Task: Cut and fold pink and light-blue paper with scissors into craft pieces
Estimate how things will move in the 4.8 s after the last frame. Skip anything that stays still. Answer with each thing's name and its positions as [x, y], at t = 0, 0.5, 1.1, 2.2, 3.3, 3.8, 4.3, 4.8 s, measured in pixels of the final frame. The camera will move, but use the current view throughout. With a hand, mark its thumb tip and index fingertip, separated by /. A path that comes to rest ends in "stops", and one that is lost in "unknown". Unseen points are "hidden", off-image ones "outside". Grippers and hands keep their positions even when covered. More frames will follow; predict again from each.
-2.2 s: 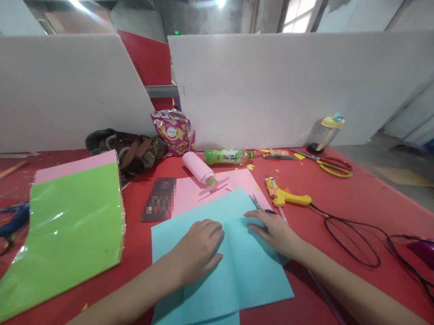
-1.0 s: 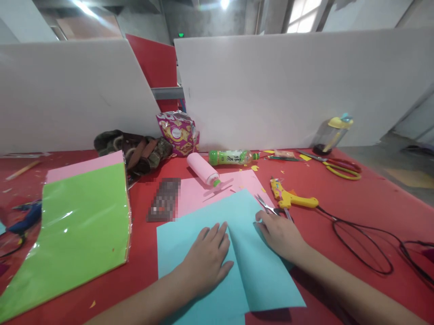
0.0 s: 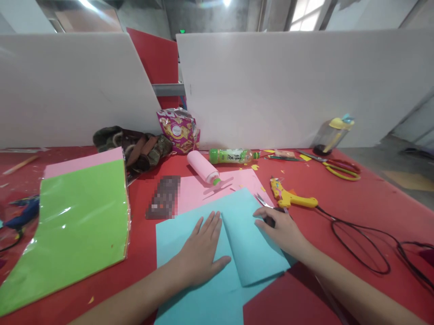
small light-blue paper sheet: [251, 246] [250, 247] [248, 239] [248, 238] [247, 231] [244, 226] [245, 227] [244, 212]
left hand: [227, 256]/[223, 220] [230, 269]/[222, 220] [228, 263]/[220, 216] [230, 272]/[220, 217] [230, 268]/[219, 215] [229, 257]/[220, 218] [229, 265]/[221, 218] [224, 278]/[223, 218]
right hand: [257, 219]/[254, 217] [259, 222]/[253, 220] [255, 223]/[255, 217] [258, 227]/[256, 229] [260, 227]/[261, 227] [261, 227]/[259, 228] [266, 231]/[262, 235] [271, 213]/[260, 216]

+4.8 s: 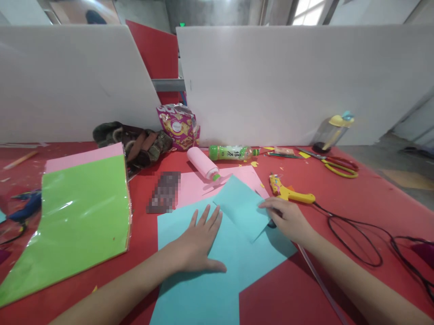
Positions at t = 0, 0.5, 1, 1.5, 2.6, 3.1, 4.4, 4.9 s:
small light-blue paper sheet: [243, 207] [243, 203] [246, 195] [253, 181] [218, 191] [221, 195] [219, 193] [220, 191]
black-handled scissors: [271, 213] [271, 213] [271, 213] [271, 213] [271, 213] [266, 204] [267, 196] [275, 198]
left hand: [223, 270]/[222, 213] [184, 299]/[228, 241] [195, 240]/[220, 216] [199, 215]/[200, 187] [199, 199]/[188, 174] [201, 200]/[194, 176] [200, 200]/[207, 199] [199, 206]/[207, 193]
right hand: [270, 208]/[259, 211] [276, 206]/[263, 206] [276, 203]/[266, 200] [277, 201]/[268, 192] [268, 211]/[263, 207] [271, 214]/[272, 214] [270, 204]/[275, 206] [263, 206]/[279, 200]

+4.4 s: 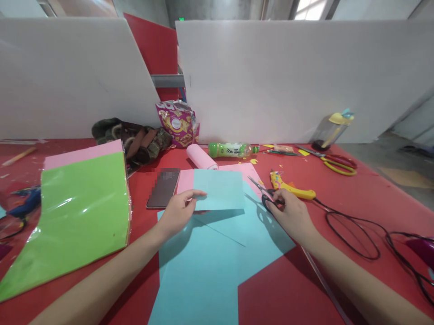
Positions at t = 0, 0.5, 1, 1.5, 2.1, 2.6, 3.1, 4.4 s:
small light-blue paper sheet: [218, 190] [220, 187] [229, 222] [237, 202] [234, 203] [226, 198] [204, 174] [226, 213]
black-handled scissors: [265, 192] [274, 194] [264, 211] [272, 204] [264, 214] [262, 212] [255, 214] [261, 205]
left hand: [199, 197]/[207, 195] [198, 202]/[206, 190] [196, 218]/[214, 216] [210, 204]/[207, 194] [213, 211]/[207, 200] [213, 218]/[221, 201] [205, 203]/[203, 181] [202, 224]/[217, 212]
right hand: [268, 201]/[274, 203] [262, 202]/[278, 197] [254, 222]/[259, 202] [257, 213]/[260, 197] [251, 221]/[256, 207] [250, 218]/[254, 209] [254, 223]/[248, 213] [258, 209]/[253, 205]

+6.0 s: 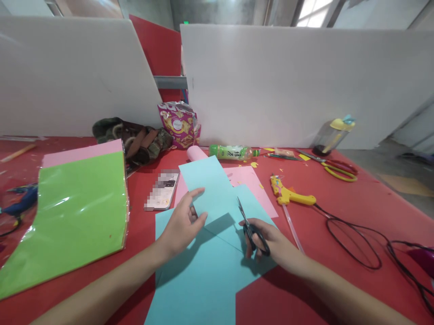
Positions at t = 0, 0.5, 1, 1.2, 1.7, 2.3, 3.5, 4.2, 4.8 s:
left hand: [207, 210]/[204, 190] [207, 211]/[204, 190] [207, 211]/[203, 190] [207, 211]/[203, 190] [206, 214]/[200, 191] [205, 213]/[199, 192] [203, 213]/[197, 190] [199, 206]/[190, 185] [203, 210]/[194, 188]
right hand: [248, 231]/[239, 226] [245, 232]/[239, 228] [245, 232]/[238, 228] [246, 232]/[238, 227] [247, 230]/[239, 230] [246, 228]/[241, 231] [247, 229]/[239, 232] [252, 226]/[239, 228] [257, 217]/[241, 225]

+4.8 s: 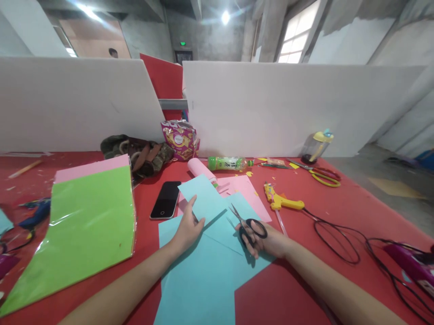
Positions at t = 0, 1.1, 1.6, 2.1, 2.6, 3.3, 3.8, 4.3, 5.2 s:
small light-blue paper sheet: [202, 200] hidden [210, 197] [211, 198] [211, 198] [203, 187] [206, 187] [206, 188] [212, 192]
black-handled scissors: [243, 223] [242, 216] [239, 216] [239, 217] [238, 218] [244, 213] [242, 216] stops
right hand: [251, 220]/[238, 228] [248, 218]/[233, 218] [245, 220]/[233, 220] [243, 222]/[233, 222] [241, 223]/[232, 222] [242, 224]/[237, 215] [238, 223]/[237, 219] [238, 224]/[237, 218] [239, 219]/[237, 221]

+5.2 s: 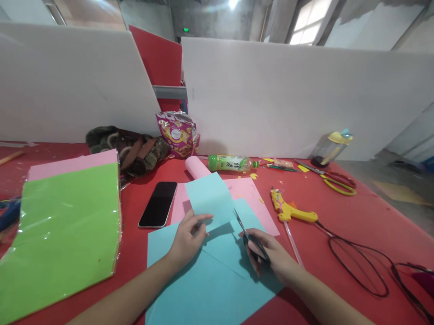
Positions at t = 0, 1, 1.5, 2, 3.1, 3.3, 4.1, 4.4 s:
left hand: [206, 223]/[212, 216] [211, 225]/[212, 210] [210, 225]/[210, 208] [211, 226]/[210, 209] [209, 225]/[209, 207] stops

